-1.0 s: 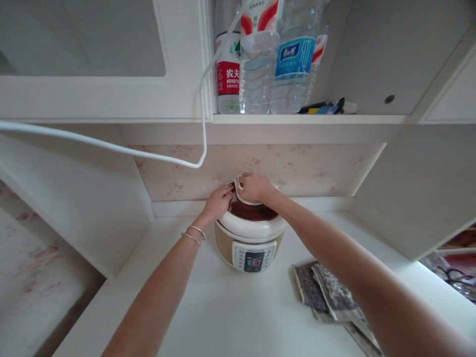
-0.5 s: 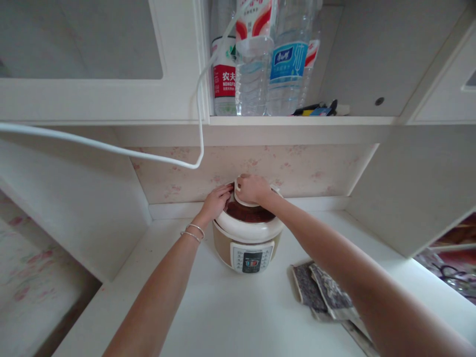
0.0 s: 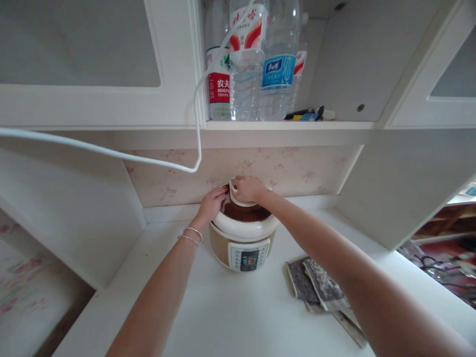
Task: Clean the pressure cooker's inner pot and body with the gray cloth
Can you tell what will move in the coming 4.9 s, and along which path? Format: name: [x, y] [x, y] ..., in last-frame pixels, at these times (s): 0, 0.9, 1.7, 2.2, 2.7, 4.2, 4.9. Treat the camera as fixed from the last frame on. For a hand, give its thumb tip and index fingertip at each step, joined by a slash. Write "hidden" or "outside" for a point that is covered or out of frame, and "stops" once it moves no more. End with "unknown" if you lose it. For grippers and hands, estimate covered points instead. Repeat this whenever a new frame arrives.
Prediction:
gray patterned cloth: [318, 288] [331, 293] [235, 282] [227, 198] [292, 219] [264, 222] [277, 182]
left hand: [224, 195]/[231, 190] [272, 277]/[279, 274] [239, 256]/[238, 241] [226, 206]/[225, 194] [298, 247]/[312, 239] [263, 249]/[283, 239] [267, 180]/[270, 182]
right hand: [232, 190]/[233, 186] [332, 270]/[341, 263] [297, 253]/[291, 249] [293, 275]/[287, 276] [286, 278]/[280, 279] stops

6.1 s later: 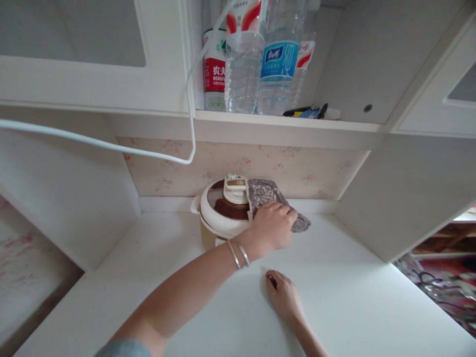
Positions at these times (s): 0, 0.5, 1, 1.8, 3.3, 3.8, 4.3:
gray patterned cloth: [271, 202] [246, 210] [253, 205] [263, 197] [242, 181] [215, 174] [220, 202]
left hand: [290, 227]/[293, 220] [240, 227]/[253, 212] unknown
right hand: [271, 278]/[265, 278] [270, 279]/[266, 279] [270, 278]/[265, 278] [297, 223]/[292, 217] [235, 168]/[238, 164] [207, 189]/[199, 192] [222, 225]/[208, 229]

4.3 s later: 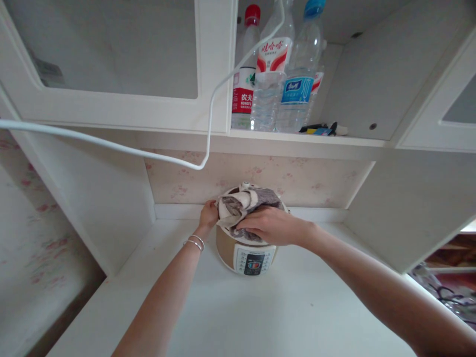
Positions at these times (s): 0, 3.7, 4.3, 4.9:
cream and gold pressure cooker: [249, 241] [275, 233] [289, 234] [316, 228]
gray patterned cloth: [248, 208] [378, 316] stops
left hand: [216, 203]/[218, 201] [239, 209]/[234, 203] [253, 212]/[246, 206] [283, 211]/[271, 205]
right hand: [249, 230]/[236, 233] [341, 300]/[334, 269] [309, 268]/[324, 247] [331, 254]/[350, 236]

